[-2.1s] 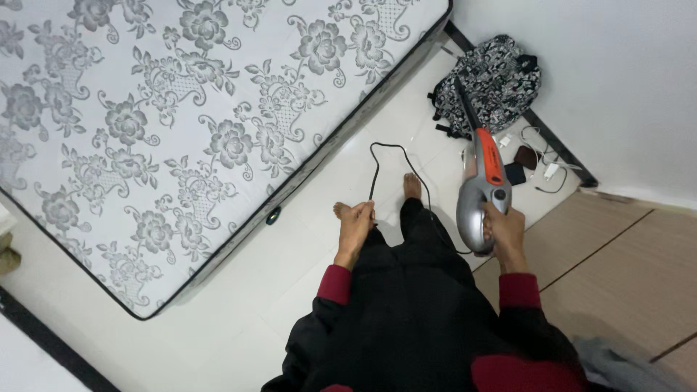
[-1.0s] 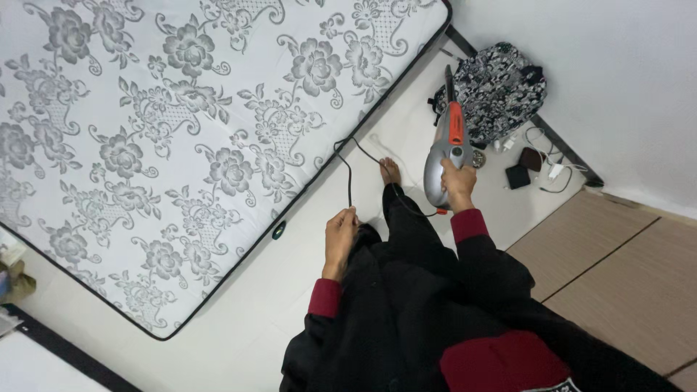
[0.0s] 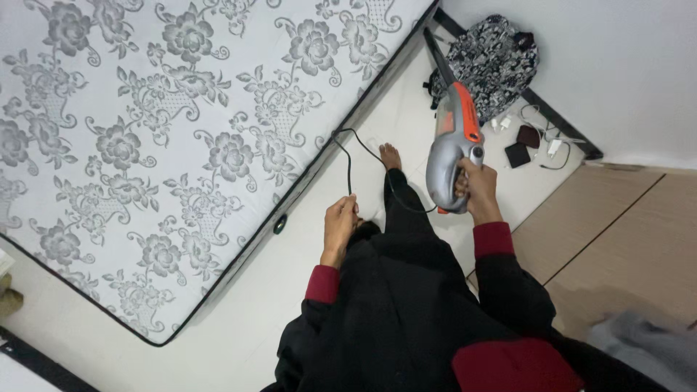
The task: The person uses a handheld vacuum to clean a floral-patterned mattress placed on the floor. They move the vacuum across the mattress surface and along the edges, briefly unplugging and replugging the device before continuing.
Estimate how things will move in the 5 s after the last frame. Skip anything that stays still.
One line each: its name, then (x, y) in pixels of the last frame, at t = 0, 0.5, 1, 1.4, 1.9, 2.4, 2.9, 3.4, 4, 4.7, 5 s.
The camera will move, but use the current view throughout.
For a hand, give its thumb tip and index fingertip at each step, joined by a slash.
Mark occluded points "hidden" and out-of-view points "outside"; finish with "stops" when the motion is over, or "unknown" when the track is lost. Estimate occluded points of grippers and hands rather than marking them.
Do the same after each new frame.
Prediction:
gray and orange handheld vacuum: (457, 133) (440, 182) (465, 130) (463, 146) (437, 208) (419, 259) (378, 247) (361, 229) (381, 189) (359, 272) (341, 314)
black power cord: (348, 166) (344, 190) (341, 167) (339, 182) (326, 233) (330, 299) (303, 300) (278, 276) (291, 269) (260, 308) (240, 328)
left hand: (353, 195)/(358, 214) (344, 216)/(348, 233) (343, 199)/(346, 217) (340, 210)/(344, 227) (330, 260)/(337, 274) (335, 320)/(342, 334) (310, 322)/(316, 336) (282, 303)/(287, 317) (295, 298)/(300, 315) (261, 334)/(268, 346) (243, 350)/(247, 364)
right hand: (460, 163)/(467, 173) (444, 213)/(451, 222) (466, 159)/(469, 166) (463, 181)/(470, 189) (443, 243)/(447, 251) (425, 286)/(430, 294) (379, 266)/(384, 271) (360, 244)/(364, 250) (379, 207)/(383, 213) (366, 301)/(370, 309) (351, 346)/(354, 358)

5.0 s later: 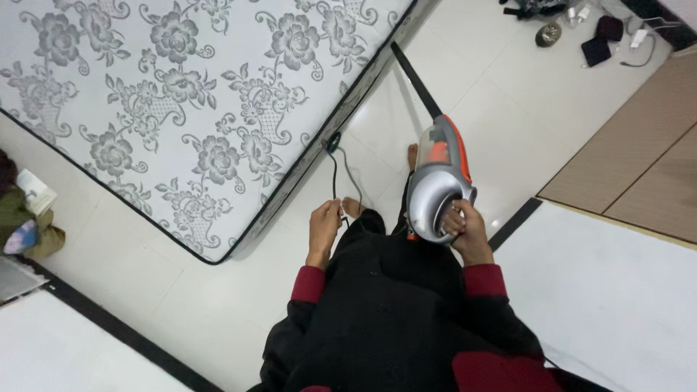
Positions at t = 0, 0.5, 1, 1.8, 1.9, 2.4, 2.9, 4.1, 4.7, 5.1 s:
gray and orange handheld vacuum: (443, 163) (444, 149) (410, 188) (423, 182) (426, 178) (442, 196) (431, 189) (350, 245) (335, 248) (342, 254)
black power cord: (334, 174) (318, 174) (322, 206) (338, 233) (340, 234) (354, 235) (346, 237) (271, 252) (259, 260) (268, 256)
left hand: (337, 200)/(342, 216) (322, 202)/(328, 217) (326, 223)/(332, 239) (341, 258)/(347, 273) (343, 259)/(348, 274) (354, 257)/(359, 273) (349, 262)/(356, 279) (270, 277)/(275, 290) (260, 281)/(267, 294) (270, 280)/(275, 293)
right hand: (456, 200)/(462, 211) (457, 185)/(462, 193) (419, 210)/(422, 229) (420, 189)/(426, 209) (422, 186)/(428, 206) (437, 206)/(443, 225) (426, 198)/(433, 213) (352, 257)/(362, 271) (334, 256)/(345, 271) (342, 264)/(354, 278)

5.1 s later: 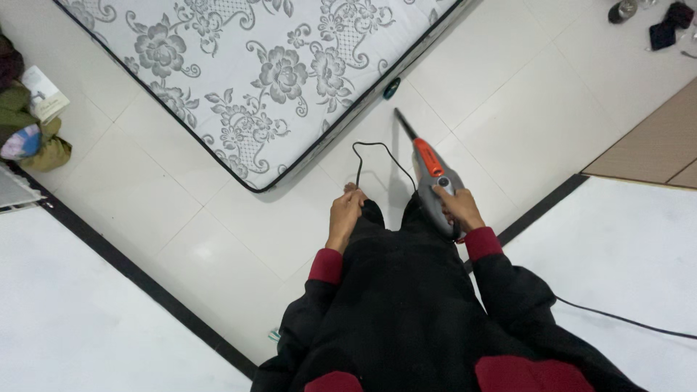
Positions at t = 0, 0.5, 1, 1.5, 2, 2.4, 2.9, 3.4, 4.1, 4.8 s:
gray and orange handheld vacuum: (436, 176) (442, 178) (457, 191) (463, 222) (484, 198) (511, 193) (560, 198) (584, 205) (564, 140) (463, 206)
black power cord: (360, 166) (358, 169) (366, 174) (390, 186) (387, 174) (406, 174) (460, 182) (482, 185) (431, 185) (362, 222)
left hand: (359, 192)/(362, 208) (357, 194)/(360, 209) (363, 197)/(363, 214) (384, 204)/(382, 221) (381, 197)/(379, 214) (397, 202)/(393, 219) (457, 204)/(453, 221) (469, 211)/(469, 219) (429, 217)/(436, 233) (362, 245)/(370, 256)
right hand: (435, 187)/(444, 204) (442, 187)/(450, 205) (453, 201)/(459, 219) (465, 235)/(468, 252) (485, 207)/(482, 224) (509, 201)/(505, 216) (553, 206)/(550, 223) (578, 215)/(578, 232) (574, 174)/(568, 197) (470, 235)/(479, 258)

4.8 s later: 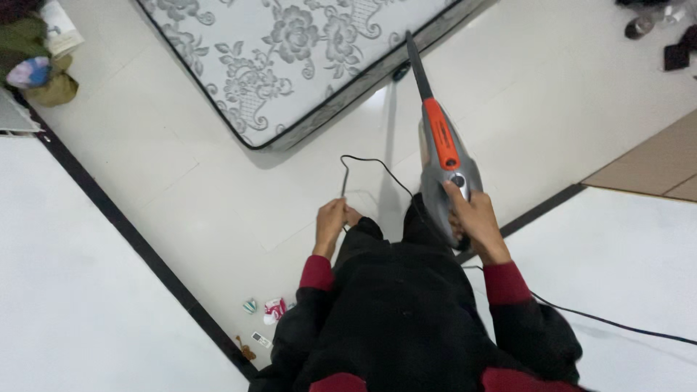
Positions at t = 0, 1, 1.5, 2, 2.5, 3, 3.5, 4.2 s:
gray and orange handheld vacuum: (444, 152) (426, 166) (432, 204) (400, 235) (322, 225) (317, 259) (305, 266) (285, 249)
black power cord: (346, 175) (311, 193) (338, 217) (314, 241) (257, 243) (271, 235) (255, 247) (239, 250)
left hand: (343, 198)/(349, 211) (311, 213)/(317, 227) (335, 240)/(340, 254) (309, 265)/(314, 276) (259, 263)/(267, 274) (260, 257)/(267, 268) (250, 269)/(260, 280) (240, 265)/(250, 275)
right hand: (447, 183)/(453, 208) (447, 191)/(448, 216) (442, 236)/(449, 255) (414, 262)/(425, 280) (327, 243)/(338, 259) (330, 296)/(348, 310) (326, 310)/(343, 322) (310, 280)/(322, 295)

